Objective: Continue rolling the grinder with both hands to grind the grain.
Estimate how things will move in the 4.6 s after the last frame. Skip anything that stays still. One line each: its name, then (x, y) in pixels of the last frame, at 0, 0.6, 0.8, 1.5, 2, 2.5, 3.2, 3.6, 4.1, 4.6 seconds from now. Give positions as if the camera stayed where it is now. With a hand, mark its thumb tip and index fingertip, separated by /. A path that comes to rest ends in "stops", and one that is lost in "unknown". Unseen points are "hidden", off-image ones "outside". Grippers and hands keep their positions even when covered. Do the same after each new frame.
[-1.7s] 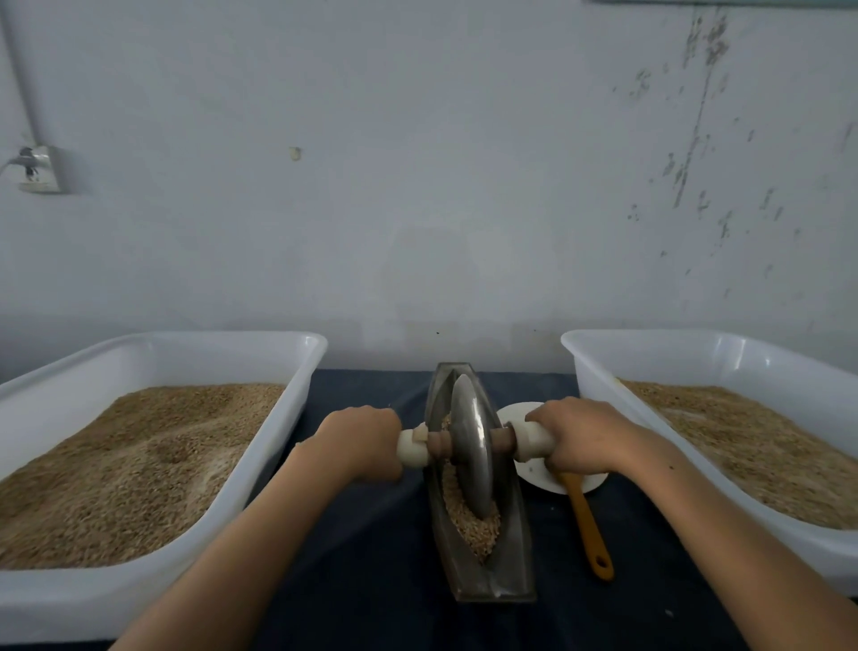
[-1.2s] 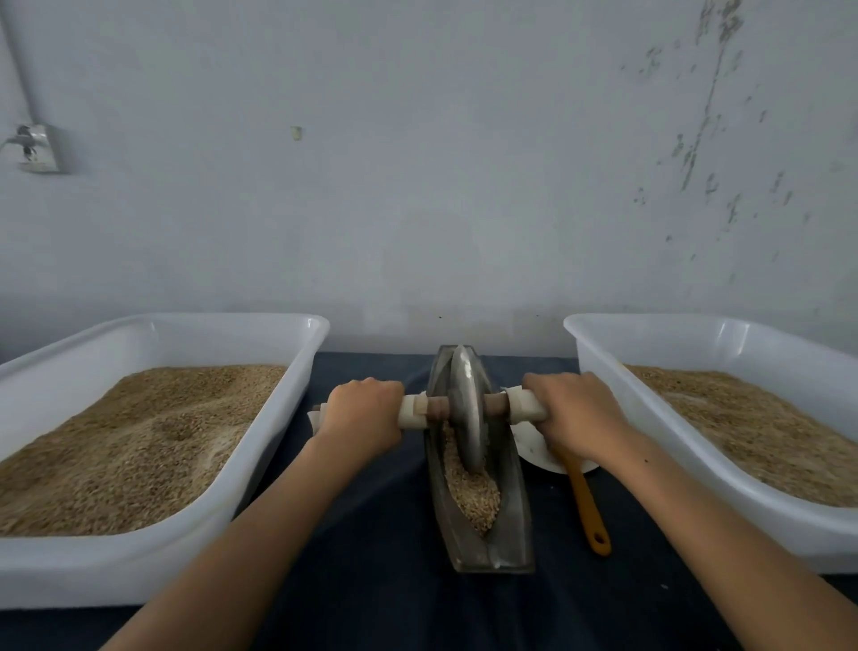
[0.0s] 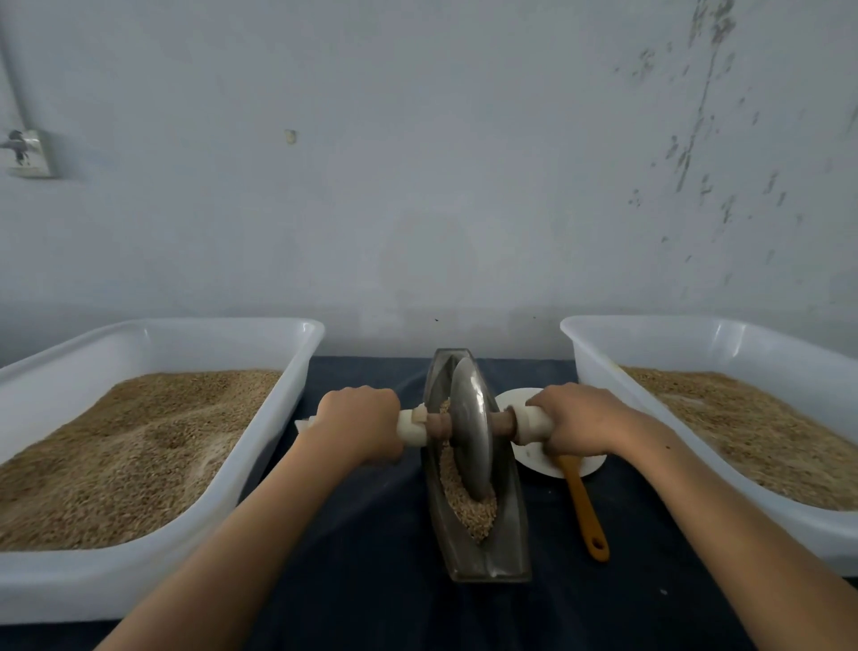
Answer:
metal grinding wheel with white-wrapped handles: (471, 425) (468, 424) (470, 428) (465, 426) (462, 411) (469, 426) (467, 427) (461, 409) (469, 428) (462, 416)
left hand: (394, 442)/(387, 419) (390, 443)/(387, 419) (390, 446)/(386, 422) (388, 457)/(384, 429) (389, 420)/(388, 411) (389, 448)/(384, 421) (387, 451)/(383, 424) (392, 410)/(388, 403) (385, 452)/(382, 425) (387, 430)/(385, 418)
right hand: (542, 446)/(532, 432) (545, 445)/(534, 431) (545, 453)/(536, 438) (542, 441)/(530, 427) (519, 405)/(522, 406) (540, 444)/(530, 431) (543, 442)/(531, 429) (528, 405)/(523, 402) (546, 446)/(537, 434) (524, 412)/(521, 408)

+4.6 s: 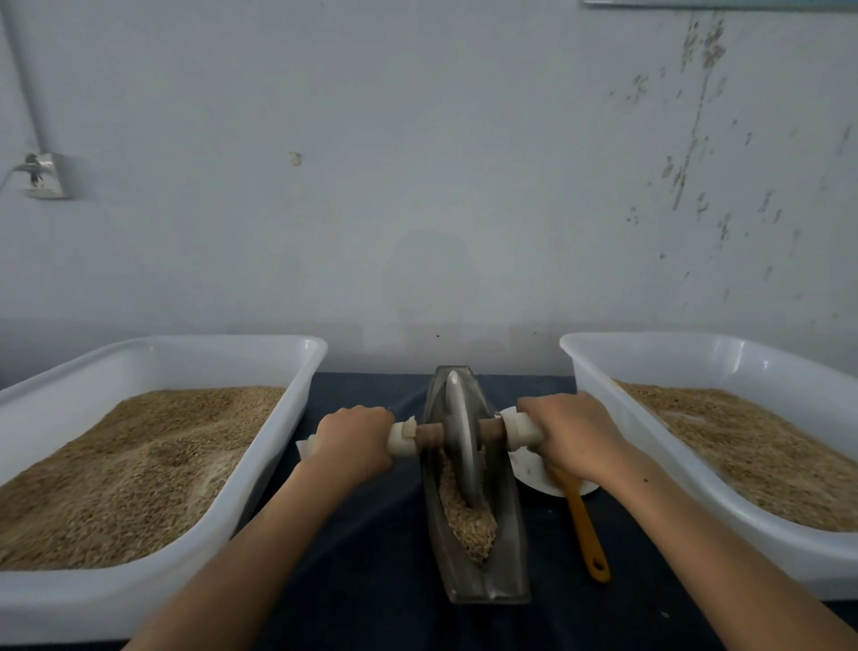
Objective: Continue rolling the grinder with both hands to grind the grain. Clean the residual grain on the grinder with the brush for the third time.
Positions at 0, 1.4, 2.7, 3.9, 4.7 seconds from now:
metal grinding wheel with white-wrapped handles: (463, 434) (459, 430) (459, 424) (457, 366) (450, 367)
orange-handled brush: (581, 519) (581, 519) (569, 473) (496, 403) (527, 392)
left hand: (388, 447)/(386, 435) (398, 460)/(391, 408) (401, 434)/(384, 431) (397, 397)/(376, 399) (392, 400)/(372, 402)
right hand: (524, 429)/(520, 426) (521, 451)/(508, 388) (592, 504)/(551, 472) (489, 398)/(490, 421) (532, 380)/(516, 390)

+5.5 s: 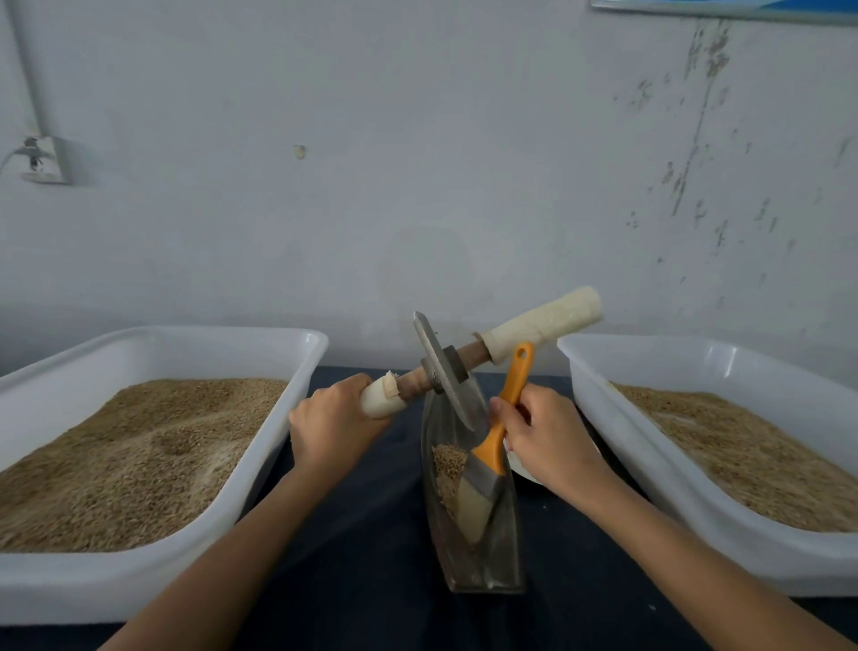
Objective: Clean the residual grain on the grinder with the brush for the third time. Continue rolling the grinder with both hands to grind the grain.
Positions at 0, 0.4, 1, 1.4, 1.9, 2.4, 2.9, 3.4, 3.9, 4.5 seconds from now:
metal grinding wheel with white-wrapped handles: (444, 369) (443, 368) (447, 375) (446, 381) (441, 386) (445, 395) (449, 401) (462, 418) (463, 431) (461, 422)
orange-handled brush: (496, 440) (517, 421) (518, 422) (545, 412) (574, 392) (563, 477) (571, 507) stops
left hand: (391, 403)/(373, 401) (390, 402)/(372, 400) (396, 406)/(375, 404) (394, 411)/(376, 407) (388, 414)/(369, 413) (394, 415)/(371, 419) (397, 411)/(375, 411) (405, 423)/(389, 415) (402, 434)/(392, 423) (399, 429)/(393, 415)
right hand: (491, 396)/(500, 428) (528, 368)/(516, 401) (531, 377)/(517, 408) (563, 369)/(550, 400) (595, 355)/(582, 389) (600, 523)/(564, 482) (570, 425)/(542, 380) (515, 420)/(501, 401) (514, 432)/(508, 415) (512, 423)/(507, 411)

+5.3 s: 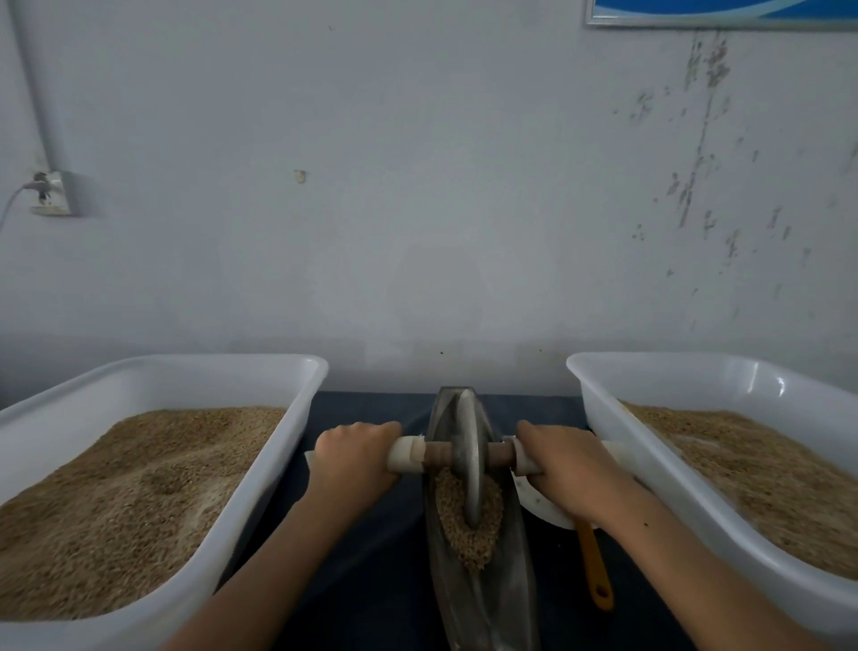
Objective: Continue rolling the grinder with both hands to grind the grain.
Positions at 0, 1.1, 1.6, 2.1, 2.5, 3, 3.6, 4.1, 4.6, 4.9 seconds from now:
left hand: (408, 450)/(402, 436) (413, 477)/(412, 457) (410, 456)/(408, 438) (403, 491)/(399, 470) (410, 461)/(404, 442) (406, 479)/(400, 459) (401, 489)/(394, 468) (410, 453)/(399, 438) (402, 480)/(394, 457) (409, 455)/(400, 439)
right hand: (520, 460)/(521, 451) (540, 489)/(527, 478) (523, 458)/(520, 435) (538, 479)/(532, 469) (523, 464)/(518, 452) (536, 482)/(528, 471) (538, 483)/(530, 476) (524, 454)/(524, 451) (532, 477)/(524, 470) (520, 455)/(522, 453)

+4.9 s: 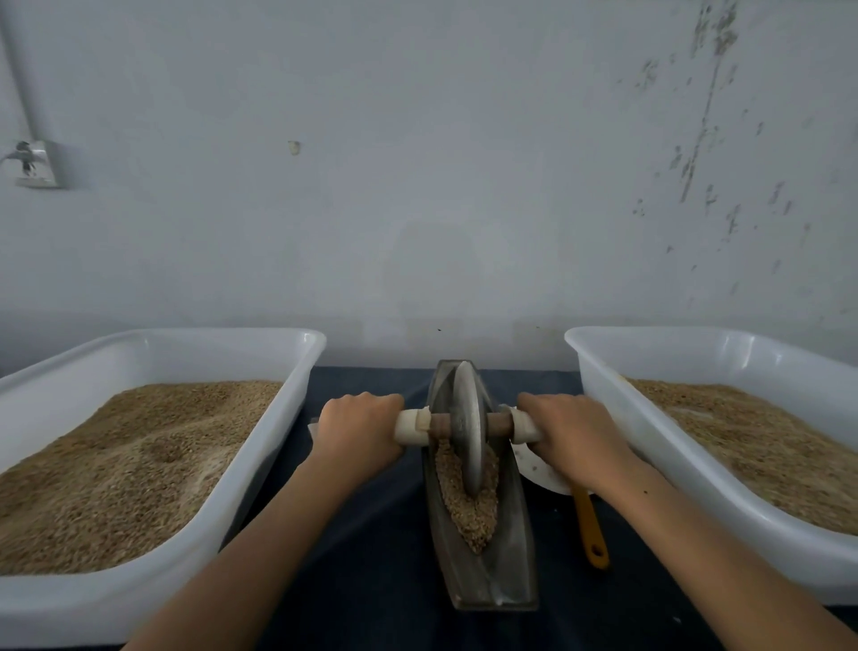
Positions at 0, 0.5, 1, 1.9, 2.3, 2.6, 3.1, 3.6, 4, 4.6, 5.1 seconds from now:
left hand: (409, 424)/(399, 409) (400, 453)/(391, 435) (398, 447)/(389, 431) (398, 454)/(389, 435) (406, 416)/(394, 400) (390, 450)/(384, 423) (394, 435)/(388, 420) (388, 465)/(378, 438) (396, 424)/(389, 407) (392, 433)/(386, 418) (390, 461)/(382, 433)
right hand: (519, 424)/(521, 421) (528, 440)/(524, 437) (530, 443)/(523, 436) (538, 461)/(528, 449) (523, 422)/(526, 423) (537, 450)/(532, 446) (522, 422)/(525, 423) (534, 448)/(527, 442) (525, 431)/(523, 429) (521, 420)/(522, 422) (539, 457)/(533, 450)

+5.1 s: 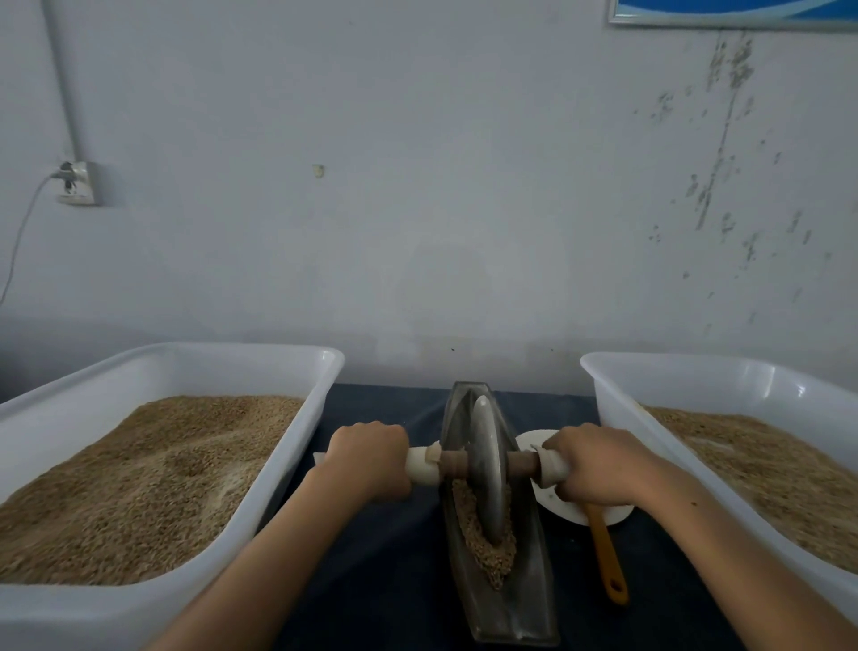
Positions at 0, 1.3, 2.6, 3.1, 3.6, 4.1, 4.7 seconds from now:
left hand: (405, 483)/(398, 454) (414, 443)/(406, 427) (407, 484)/(399, 452) (407, 468)/(402, 444) (413, 453)/(409, 433) (404, 484)/(401, 452) (409, 464)/(402, 442)
right hand: (555, 485)/(549, 477) (540, 449)/(548, 455) (549, 483)/(548, 478) (543, 461)/(541, 460) (540, 448)/(542, 452) (556, 484)/(549, 478) (546, 459)/(545, 459)

